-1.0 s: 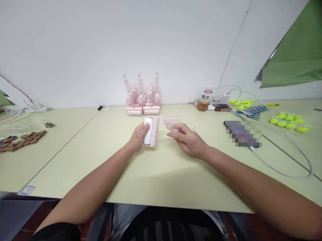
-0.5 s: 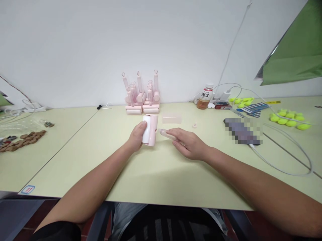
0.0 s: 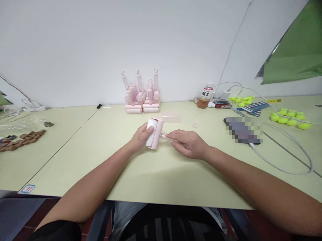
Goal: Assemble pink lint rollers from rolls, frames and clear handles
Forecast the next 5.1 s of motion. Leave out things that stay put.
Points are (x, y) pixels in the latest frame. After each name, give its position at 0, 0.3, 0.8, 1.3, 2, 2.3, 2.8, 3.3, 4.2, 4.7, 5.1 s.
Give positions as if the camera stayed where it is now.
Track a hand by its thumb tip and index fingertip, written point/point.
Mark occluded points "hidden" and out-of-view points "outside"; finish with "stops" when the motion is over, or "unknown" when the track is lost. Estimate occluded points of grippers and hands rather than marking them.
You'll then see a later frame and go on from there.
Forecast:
pink lint roller head with white roll: (154, 133) (157, 135) (158, 136) (149, 129) (149, 129) (151, 130) (152, 131) (152, 131) (151, 129) (170, 114) (179, 114)
clear roller handle: (170, 139) (174, 141) (175, 142) (168, 130) (168, 129) (169, 133) (169, 134) (170, 134) (168, 131) (190, 120) (201, 119)
small pink end cap: (194, 125) (194, 125) (194, 125) (192, 123) (181, 128) (182, 135) (183, 136) (183, 135) hidden hidden hidden
translucent pink roller cover: (172, 119) (172, 119) (172, 119) (172, 119) (172, 119) (172, 119) (172, 119) (172, 119) (172, 119) (167, 119) (163, 120)
left hand: (154, 126)/(155, 129) (159, 129)/(160, 128) (163, 132)/(161, 127) (155, 126)/(151, 126) (155, 125)/(150, 127) (157, 126)/(152, 128) (158, 126)/(152, 128) (158, 127)/(153, 128) (156, 125)/(152, 126) (153, 107)/(160, 113) (171, 126)/(170, 117)
right hand: (174, 142)/(164, 137) (174, 149)/(168, 133) (176, 149)/(171, 129) (189, 124)/(189, 122) (178, 126)/(184, 129) (183, 127)/(170, 131) (184, 125)/(180, 139) (184, 127)/(182, 139) (180, 129)/(174, 135) (203, 119)/(196, 118) (213, 118)/(205, 117)

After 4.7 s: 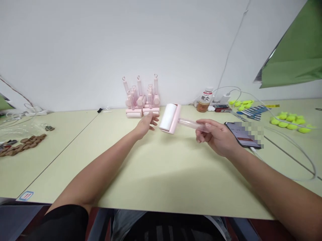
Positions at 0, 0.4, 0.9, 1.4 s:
pink lint roller head with white roll: (170, 118) (179, 118) (168, 130) (168, 130)
clear roller handle: (191, 125) (201, 124) (187, 133) (186, 135)
translucent pink roller cover: (167, 124) (163, 124) (159, 124) (165, 130)
left hand: (154, 111)/(160, 117) (171, 130)/(171, 121) (161, 125)/(159, 122) (169, 135)/(164, 124)
right hand: (203, 124)/(196, 123) (213, 123)/(205, 122) (196, 132)/(190, 132) (192, 133)/(186, 134)

